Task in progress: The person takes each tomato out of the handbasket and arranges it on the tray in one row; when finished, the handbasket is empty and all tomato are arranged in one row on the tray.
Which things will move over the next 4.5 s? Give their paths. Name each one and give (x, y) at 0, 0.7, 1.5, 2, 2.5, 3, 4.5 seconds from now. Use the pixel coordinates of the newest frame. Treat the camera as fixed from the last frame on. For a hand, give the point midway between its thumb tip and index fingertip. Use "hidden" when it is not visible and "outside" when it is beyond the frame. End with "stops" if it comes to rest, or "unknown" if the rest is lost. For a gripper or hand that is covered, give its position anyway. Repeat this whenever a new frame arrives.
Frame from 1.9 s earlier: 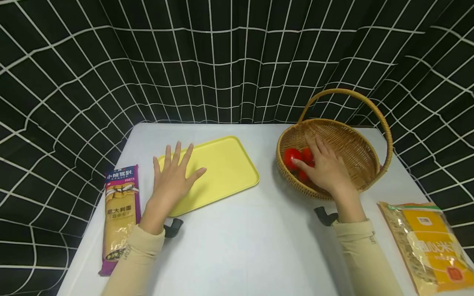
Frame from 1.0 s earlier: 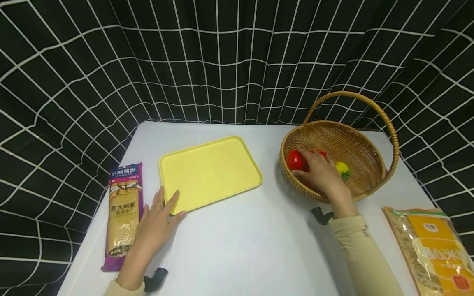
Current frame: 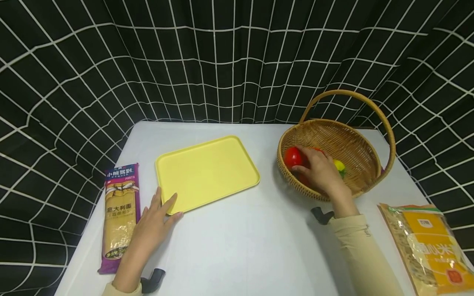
red tomato: (294, 158) (286, 134) (206, 148) (180, 172) (174, 176) (172, 176) (170, 178)
right hand: (299, 157) (293, 133) (211, 147) (183, 170) (173, 174) (178, 173) (332, 156)

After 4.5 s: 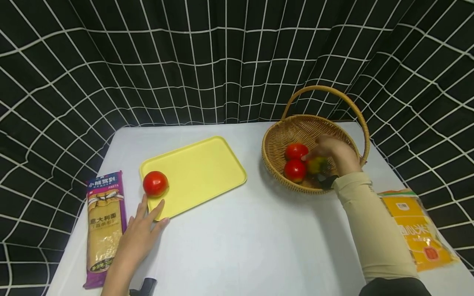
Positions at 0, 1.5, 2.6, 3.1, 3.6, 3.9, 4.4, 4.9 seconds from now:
red tomato: (297, 153) (295, 152) (279, 129) (247, 128) (208, 146) (195, 159) (184, 172) (179, 173)
right hand: (314, 150) (301, 149) (282, 126) (249, 124) (209, 143) (195, 157) (183, 169) (178, 169)

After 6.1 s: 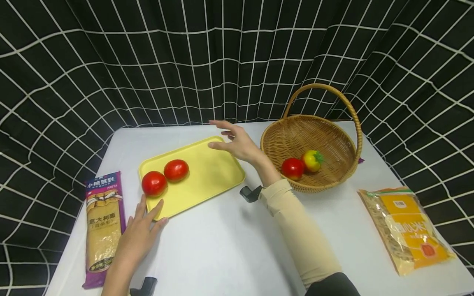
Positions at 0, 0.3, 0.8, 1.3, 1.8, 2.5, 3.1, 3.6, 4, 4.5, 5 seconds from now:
red tomato: (293, 169) (293, 169) (293, 169) (293, 169) (291, 167) (291, 167) (290, 159) (285, 149) (269, 138) (247, 136) (215, 148)
right hand: (214, 133) (249, 127) (284, 144) (288, 156) (289, 162) (290, 164) (289, 157) (283, 145) (268, 135) (246, 134) (213, 147)

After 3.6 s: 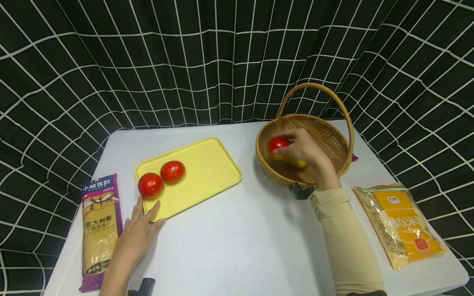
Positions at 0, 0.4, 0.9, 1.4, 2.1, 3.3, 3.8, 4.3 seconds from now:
red tomato: (280, 148) (264, 137) (242, 136) (211, 148) (196, 163) (196, 167) stops
right hand: (278, 144) (263, 135) (241, 134) (209, 147) (194, 162) (196, 162) (217, 139) (266, 118)

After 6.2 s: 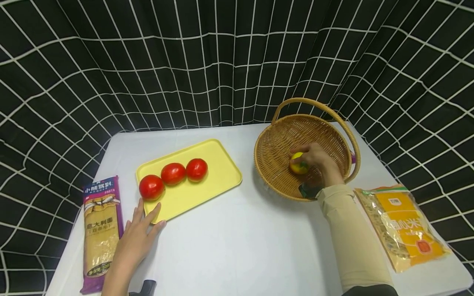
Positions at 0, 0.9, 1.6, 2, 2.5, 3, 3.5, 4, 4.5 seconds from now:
yellow-green tomato: (300, 163) (298, 156) (280, 141) (258, 136) (226, 148) (219, 160) stops
right hand: (296, 157) (294, 149) (276, 134) (255, 129) (223, 142) (216, 152) (217, 151) (218, 150) (219, 147)

